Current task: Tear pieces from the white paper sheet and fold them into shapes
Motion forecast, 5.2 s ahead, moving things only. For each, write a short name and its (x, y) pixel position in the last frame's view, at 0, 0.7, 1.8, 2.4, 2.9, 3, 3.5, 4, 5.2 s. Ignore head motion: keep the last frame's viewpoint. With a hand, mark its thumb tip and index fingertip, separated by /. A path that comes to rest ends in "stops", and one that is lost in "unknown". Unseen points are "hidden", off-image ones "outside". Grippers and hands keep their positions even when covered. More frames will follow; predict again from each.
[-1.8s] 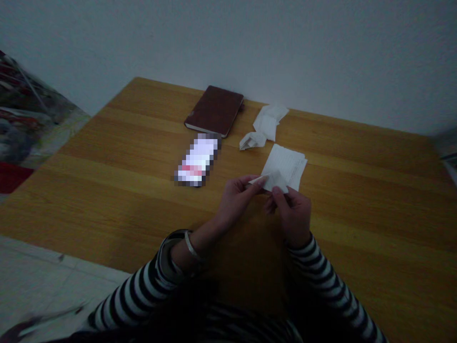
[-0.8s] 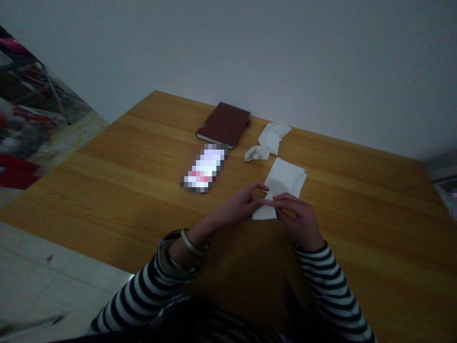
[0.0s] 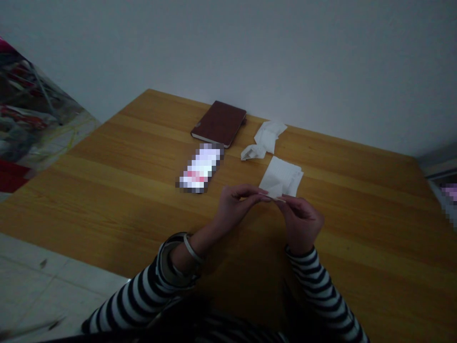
small folded white paper piece: (273, 193) (271, 193) (266, 201) (271, 208) (259, 208) (261, 207) (264, 208) (267, 205) (275, 196)
left hand: (267, 196)/(266, 196) (268, 192)/(260, 187) (269, 195)/(268, 198) (265, 206)/(271, 198) (266, 203)/(265, 210) (265, 201)/(267, 206) (271, 205)/(275, 205) (265, 199)/(269, 202) (266, 201)/(274, 195)
right hand: (276, 201)/(279, 201) (276, 196)/(286, 199) (271, 198)/(273, 201) (278, 206)/(277, 204) (272, 206)/(264, 213) (272, 202)/(269, 200) (270, 201)/(273, 205) (272, 199)/(268, 202) (284, 192)/(273, 190)

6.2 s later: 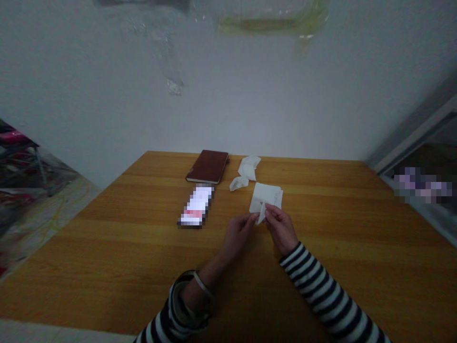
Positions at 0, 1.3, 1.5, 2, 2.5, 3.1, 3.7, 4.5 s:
left hand: (259, 216)/(265, 218) (256, 223)/(262, 211) (251, 217)/(255, 212) (256, 217)/(255, 208) stops
right hand: (265, 212)/(263, 206) (258, 216)/(256, 202) (258, 217)/(253, 205) (262, 216)/(258, 207) (262, 219)/(259, 204) (262, 218)/(259, 204) (261, 217)/(258, 209) (260, 215)/(260, 203)

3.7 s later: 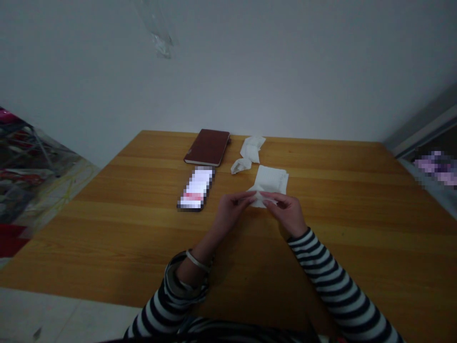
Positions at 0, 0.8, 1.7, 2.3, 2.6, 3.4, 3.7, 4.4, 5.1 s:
left hand: (255, 199)/(256, 191) (258, 199)/(256, 193) (256, 199)/(254, 208) (251, 194)/(253, 199) (251, 195)/(252, 199) (260, 199)/(252, 200) (257, 197)/(253, 202) (258, 197)/(258, 209) (252, 194)/(250, 181)
right hand: (263, 202)/(260, 194) (262, 200)/(263, 188) (268, 199)/(269, 206) (267, 205)/(262, 195) (268, 204)/(262, 196) (262, 200)/(264, 201) (262, 200)/(265, 203) (262, 200)/(265, 208) (262, 202)/(261, 194)

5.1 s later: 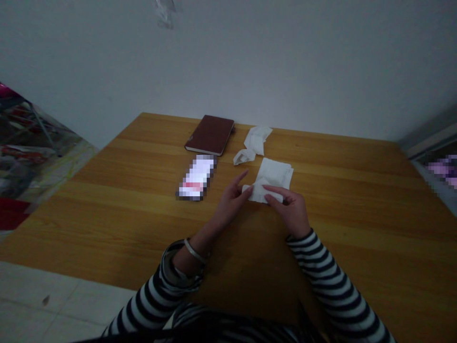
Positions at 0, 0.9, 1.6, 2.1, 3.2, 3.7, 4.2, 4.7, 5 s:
small folded white paper piece: (261, 191) (265, 188) (265, 198) (263, 196) (266, 200) (259, 204) (264, 202) (263, 203) (261, 193)
left hand: (255, 187)/(253, 174) (244, 179)/(244, 169) (260, 203)/(266, 197) (262, 209)/(266, 195) (261, 202)/(269, 193) (259, 198)/(261, 193) (263, 199)/(273, 200) (264, 207)/(272, 196) (254, 198)/(265, 190)
right hand: (264, 196)/(263, 188) (273, 192)/(273, 187) (263, 198)/(263, 196) (269, 194)/(270, 190) (269, 198)/(268, 189) (267, 202)/(266, 199) (277, 191)/(271, 191) (269, 197)/(261, 195) (261, 201)/(259, 187)

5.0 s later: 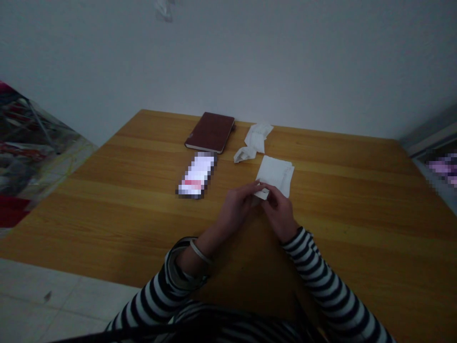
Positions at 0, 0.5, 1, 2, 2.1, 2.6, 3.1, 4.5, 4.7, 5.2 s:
small folded white paper piece: (261, 191) (261, 189) (269, 191) (265, 200) (264, 201) (274, 197) (263, 193) (258, 194) (260, 198) (268, 189)
left hand: (254, 196)/(266, 188) (259, 190)/(262, 179) (264, 194)/(269, 181) (262, 192)/(261, 195) (261, 192)/(261, 194) (269, 202)/(270, 189) (257, 199)/(261, 182) (258, 188)/(258, 194) (261, 189)/(261, 195) (264, 191)/(258, 198)
right hand: (261, 198)/(259, 185) (269, 193)/(263, 189) (264, 196)/(268, 190) (256, 204)/(256, 197) (255, 206)/(255, 196) (278, 195)/(274, 195) (262, 194)/(264, 192) (263, 195)/(263, 189) (265, 195)/(261, 192) (277, 187)/(278, 180)

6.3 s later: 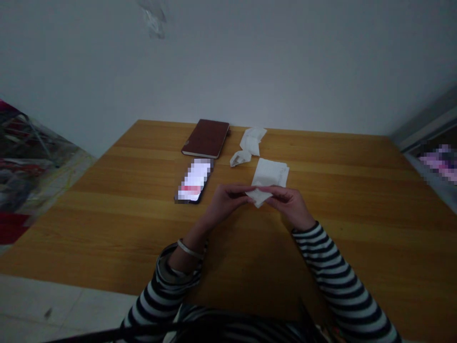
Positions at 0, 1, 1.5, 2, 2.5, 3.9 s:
left hand: (255, 201)/(257, 189) (252, 196)/(251, 190) (256, 190)/(254, 192) (251, 187)/(249, 191) (251, 187)/(250, 183) (249, 186)/(245, 195)
right hand: (264, 200)/(259, 190) (265, 198)/(268, 194) (269, 190)/(272, 194) (265, 194)/(267, 194) (265, 192)/(269, 190) (271, 191)/(267, 187)

